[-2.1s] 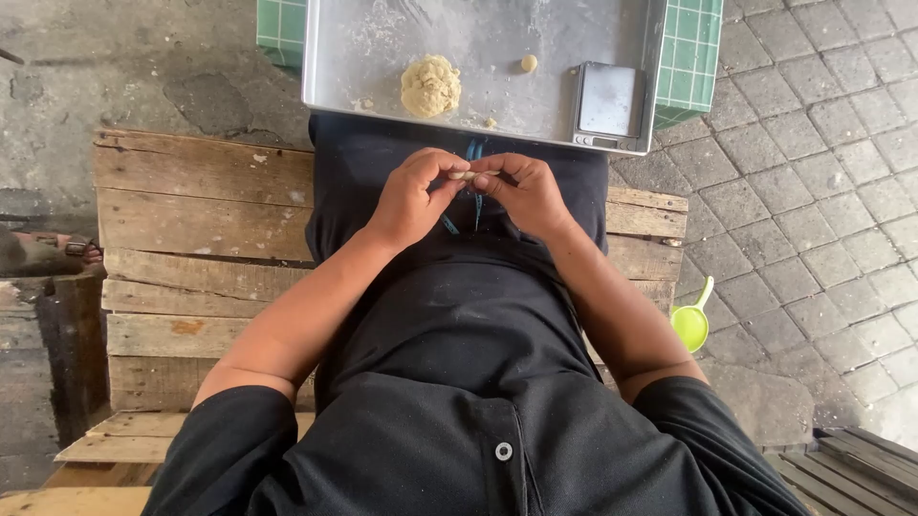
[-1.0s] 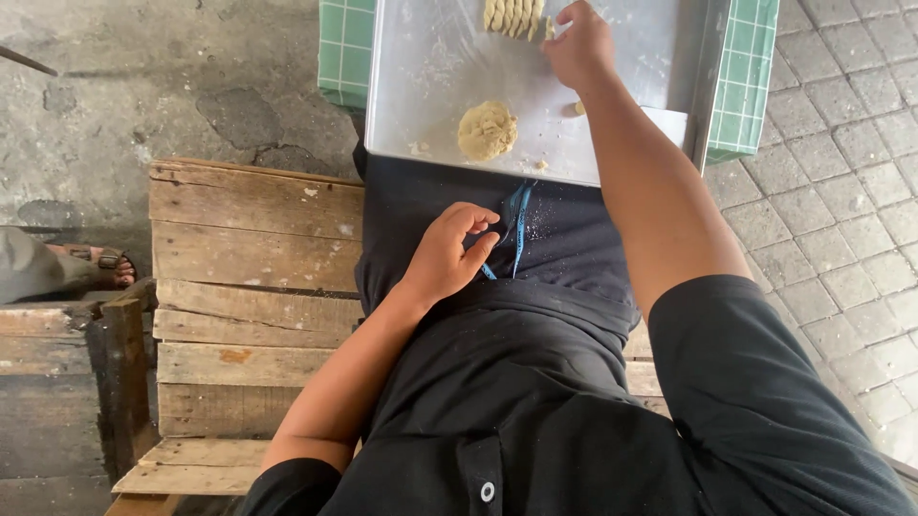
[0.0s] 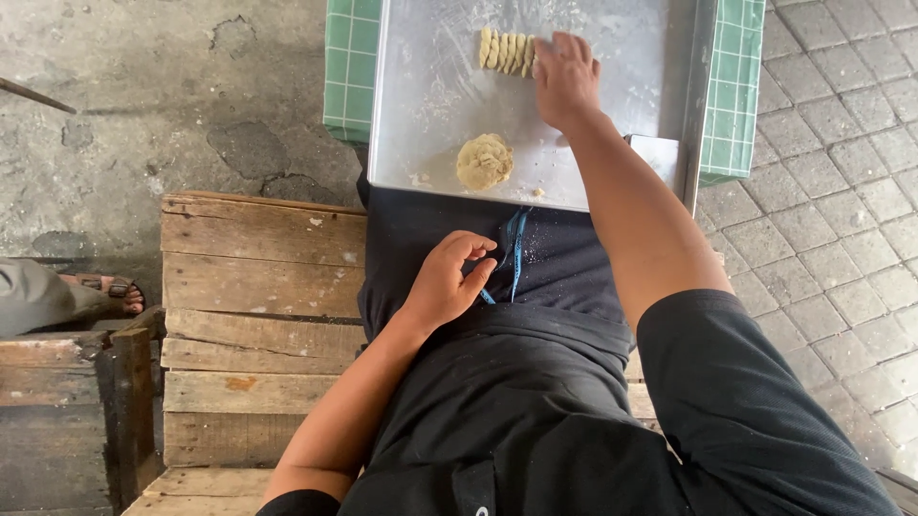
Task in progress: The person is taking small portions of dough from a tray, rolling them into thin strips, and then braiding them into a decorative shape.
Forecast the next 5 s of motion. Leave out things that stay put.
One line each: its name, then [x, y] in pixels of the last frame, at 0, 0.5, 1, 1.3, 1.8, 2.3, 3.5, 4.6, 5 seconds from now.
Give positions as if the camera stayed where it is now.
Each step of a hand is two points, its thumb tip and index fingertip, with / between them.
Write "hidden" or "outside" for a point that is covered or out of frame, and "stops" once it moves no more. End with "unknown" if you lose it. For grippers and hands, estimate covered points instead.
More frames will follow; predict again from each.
large dough lump: [483, 162] [483, 162] [483, 162] [483, 162] [483, 162] [483, 162] [489, 151] [519, 162] [496, 157]
left hand: [490, 263]/[493, 247] outside outside [452, 369]/[487, 375] [456, 395]/[487, 396] outside [502, 162]/[485, 141] [488, 95]/[526, 97] [496, 135]/[501, 110]
right hand: [543, 65]/[534, 47] [571, 142]/[582, 114] [583, 231]/[592, 212] [582, 246]/[587, 231] [602, 233]/[606, 221] [607, 233]/[612, 221] [513, 170]/[513, 155] [550, 146]/[532, 151] [503, 174]/[516, 145]

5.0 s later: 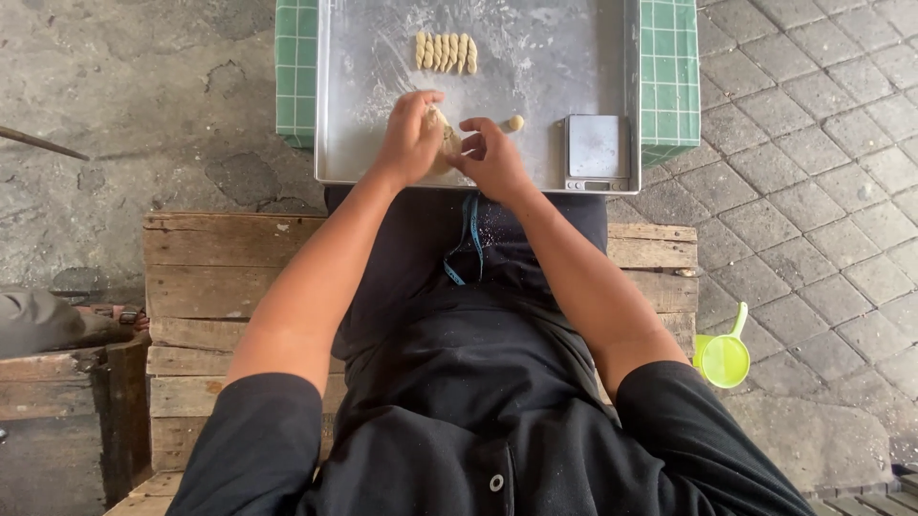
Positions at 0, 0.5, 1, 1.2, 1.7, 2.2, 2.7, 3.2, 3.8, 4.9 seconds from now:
small dough piece: hidden hidden [520, 147] [512, 175] [493, 205] [490, 213] [505, 197] [500, 201] [510, 193] [490, 211]
left hand: [437, 121]/[441, 98] [463, 169]/[459, 134] [481, 168]/[475, 119] [513, 200]/[516, 151] [492, 210]/[492, 203] [488, 213]/[485, 210] [432, 147]/[431, 147] [503, 215]/[501, 203] [436, 160]/[437, 149] [489, 216]/[491, 212]
right hand: [448, 157]/[461, 131] [455, 146]/[458, 139] [524, 149]/[522, 142] [516, 178]/[515, 170] [495, 209]/[493, 198] [484, 219]/[490, 205] [508, 202]/[509, 187] [502, 206]/[502, 191] [510, 201]/[511, 184] [486, 216]/[491, 199]

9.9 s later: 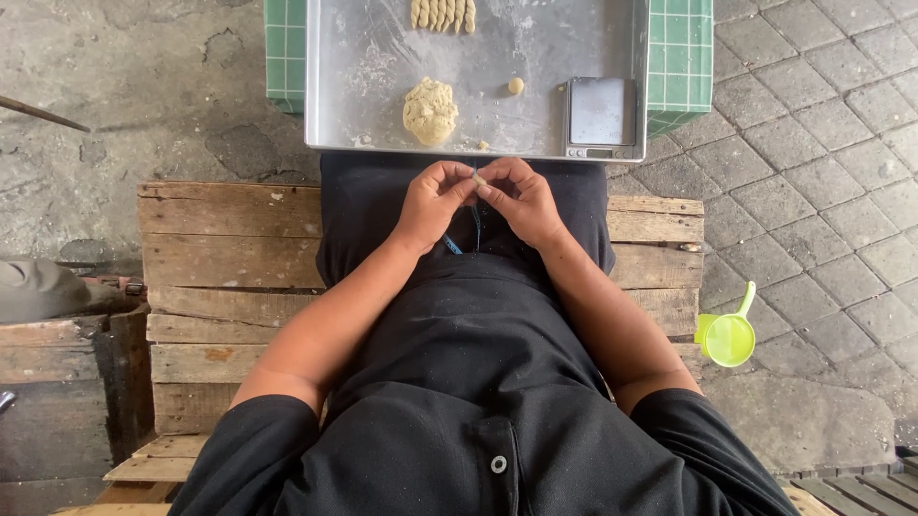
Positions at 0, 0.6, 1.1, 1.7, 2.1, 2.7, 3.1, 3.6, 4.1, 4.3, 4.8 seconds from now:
small dough piece: [478, 179] [475, 179] [460, 178] [459, 166] [469, 172] [472, 177] stops
left hand: [474, 181]/[475, 172] [481, 185]/[478, 169] [467, 181]/[465, 167] [453, 168]/[454, 150] [465, 172]/[464, 162] [482, 191]/[476, 172] [480, 187]/[476, 172] [470, 179]/[470, 167] [472, 179]/[471, 161] [472, 176]/[470, 173] [473, 176]/[472, 174]
right hand: [474, 186]/[478, 173] [478, 181]/[480, 172] [484, 143]/[486, 135] [465, 159]/[464, 145] [474, 173]/[476, 166] [474, 175]/[480, 165] [475, 173]/[477, 167] [477, 177]/[477, 170] [476, 175]/[476, 168] [469, 182]/[472, 172] [478, 176]/[480, 165]

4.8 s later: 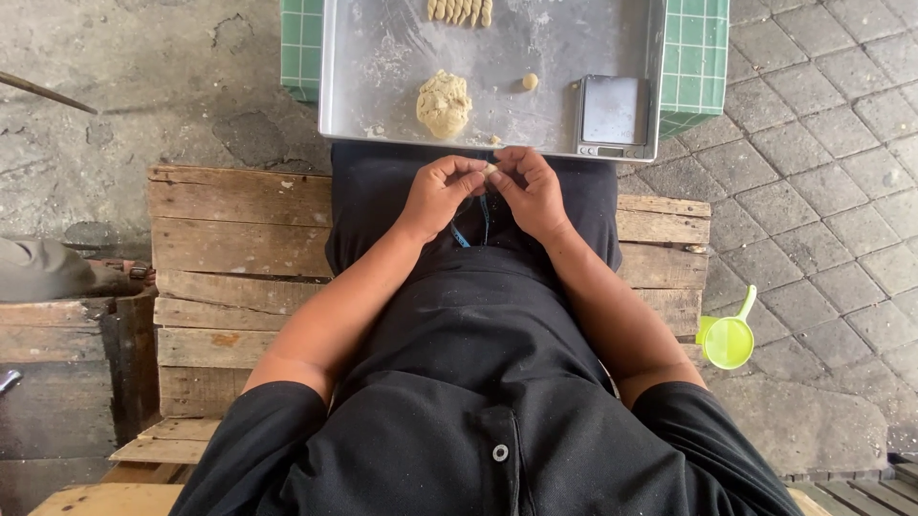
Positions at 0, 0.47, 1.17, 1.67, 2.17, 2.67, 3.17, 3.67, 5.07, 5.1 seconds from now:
left hand: [486, 170]/[485, 168] [485, 175]/[478, 160] [484, 167]/[483, 155] [488, 172]/[486, 158] [475, 164]/[481, 160] [479, 168]/[482, 163] [480, 171]/[484, 166] [489, 177]/[491, 167] [495, 191]/[499, 167] [496, 190]/[499, 167]
right hand: [491, 170]/[493, 159] [487, 176]/[488, 158] [490, 172]/[498, 160] [488, 171]/[490, 163] [482, 177]/[491, 164] [480, 178]/[482, 158] [474, 185]/[480, 164] [477, 183]/[488, 169] stops

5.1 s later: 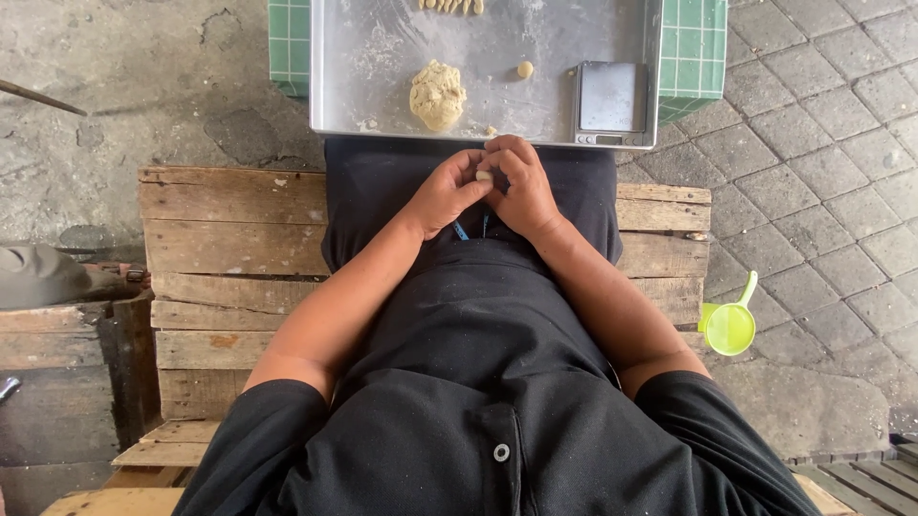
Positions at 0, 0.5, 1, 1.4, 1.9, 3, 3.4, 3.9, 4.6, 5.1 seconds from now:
left hand: [492, 183]/[495, 159] [482, 170]/[490, 162] [492, 175]/[491, 158] [482, 172]/[484, 154] [478, 164]/[479, 150] [484, 163]/[486, 160] [477, 159]/[478, 163] [481, 166]/[481, 157] [482, 166]/[481, 151] [477, 161]/[481, 156]
right hand: [479, 178]/[483, 167] [476, 177]/[494, 167] [479, 172]/[491, 167] [474, 185]/[485, 159] [481, 174]/[492, 154] [496, 160]/[493, 159] [487, 166]/[491, 152] stops

